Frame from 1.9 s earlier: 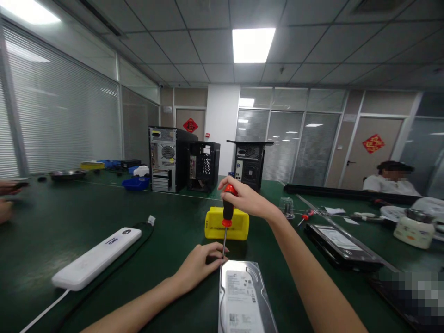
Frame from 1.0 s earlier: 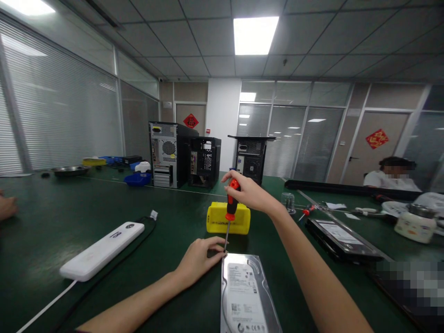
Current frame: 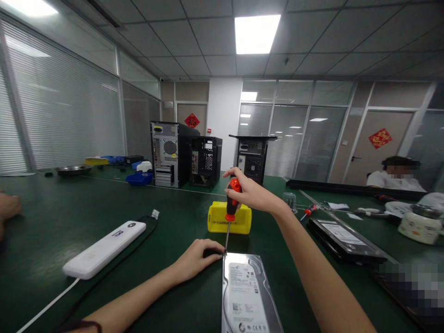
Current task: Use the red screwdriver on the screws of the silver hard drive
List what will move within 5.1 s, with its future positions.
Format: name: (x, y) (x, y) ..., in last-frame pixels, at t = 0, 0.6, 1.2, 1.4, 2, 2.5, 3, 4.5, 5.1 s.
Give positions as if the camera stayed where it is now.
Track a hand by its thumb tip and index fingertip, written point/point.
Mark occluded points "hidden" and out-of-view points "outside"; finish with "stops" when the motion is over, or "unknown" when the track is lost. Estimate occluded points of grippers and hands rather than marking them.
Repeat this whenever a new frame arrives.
left hand: (222, 257)/(228, 254) (229, 255)/(231, 255) (229, 253)/(230, 255) (228, 252)/(229, 254) (227, 253)/(227, 254) (221, 250)/(224, 253) (220, 245)/(224, 246) (216, 260)/(225, 253) (219, 248)/(222, 236)
right hand: (228, 193)/(223, 178) (228, 192)/(223, 184) (229, 191)/(225, 188) (229, 190)/(225, 187) (225, 190)/(224, 187) (224, 191)/(223, 188) (225, 190)/(223, 187) (230, 188)/(225, 185) (229, 188)/(226, 185)

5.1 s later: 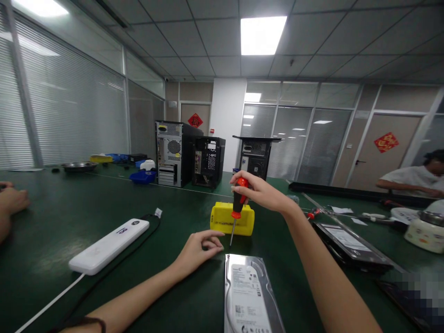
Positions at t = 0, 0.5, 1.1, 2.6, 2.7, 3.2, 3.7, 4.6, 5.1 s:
left hand: (223, 249)/(226, 237) (227, 248)/(225, 234) (227, 249)/(224, 231) (230, 255)/(227, 232) (230, 256)/(227, 231) (229, 254)/(228, 228) (230, 254)/(229, 230) (230, 255)/(233, 258) (230, 247)/(233, 248)

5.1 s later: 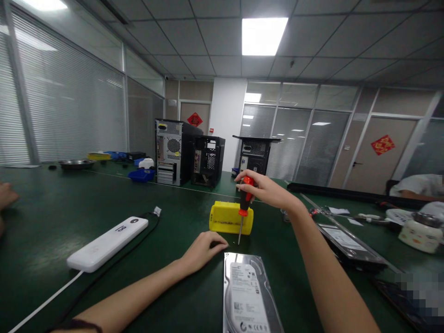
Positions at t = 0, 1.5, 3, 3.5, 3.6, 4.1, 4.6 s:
red and black screwdriver: (244, 205) (269, 248) (300, 246) (299, 242) (299, 243) (281, 255) (277, 245)
left hand: (228, 246)/(231, 247) (221, 244)/(223, 247) (227, 251)/(230, 255) (221, 243)/(224, 244) (220, 245)/(222, 244) (225, 251)/(228, 247) (225, 252)/(226, 236)
right hand: (240, 187)/(236, 183) (258, 233)/(262, 226) (295, 233)/(290, 238) (283, 240)/(293, 234) (284, 239)/(292, 234) (269, 246)/(275, 253) (264, 240)/(268, 236)

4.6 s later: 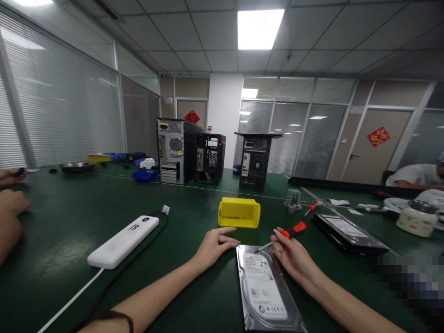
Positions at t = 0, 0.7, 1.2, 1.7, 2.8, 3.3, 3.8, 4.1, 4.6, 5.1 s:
red and black screwdriver: (287, 234) (255, 207) (252, 203) (252, 202) (250, 202) (251, 202) (249, 203) stops
right hand: (274, 230)/(277, 226) (246, 210)/(249, 198) (243, 207)/(246, 196) (244, 206)/(246, 196) (243, 206)/(244, 195) (243, 206)/(245, 194) (240, 208)/(241, 195) (241, 208)/(243, 195) (240, 208)/(242, 194) (237, 212)/(242, 200)

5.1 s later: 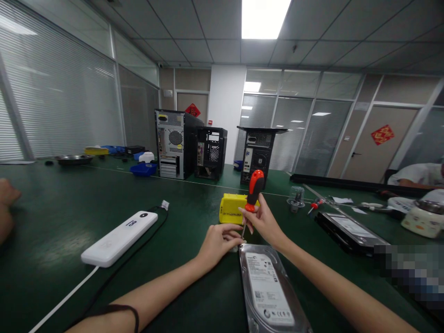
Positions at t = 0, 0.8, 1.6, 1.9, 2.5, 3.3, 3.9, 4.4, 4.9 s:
red and black screwdriver: (251, 203) (250, 203) (244, 201) stops
right hand: (240, 211)/(245, 198) (252, 176)/(251, 160) (238, 181)/(240, 175) (243, 174)/(242, 173) (242, 178)/(241, 173) (243, 176)/(239, 172) (245, 174)/(239, 170) (243, 173)/(238, 173) (242, 177)/(244, 173)

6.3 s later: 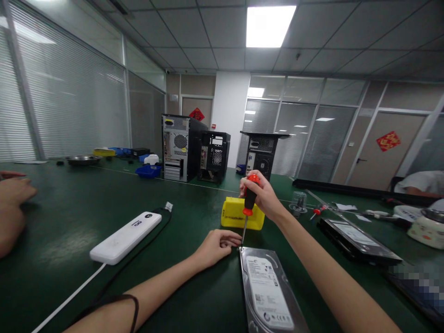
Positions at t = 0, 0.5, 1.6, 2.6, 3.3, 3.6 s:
left hand: (229, 250)/(243, 240) (230, 243)/(238, 235) (226, 247)/(239, 235) (238, 245)/(243, 243) stops
right hand: (245, 181)/(249, 177) (244, 181)/(248, 179) (249, 179)/(248, 179) (246, 181)/(249, 178) (258, 172)/(247, 176) (249, 177)/(252, 179)

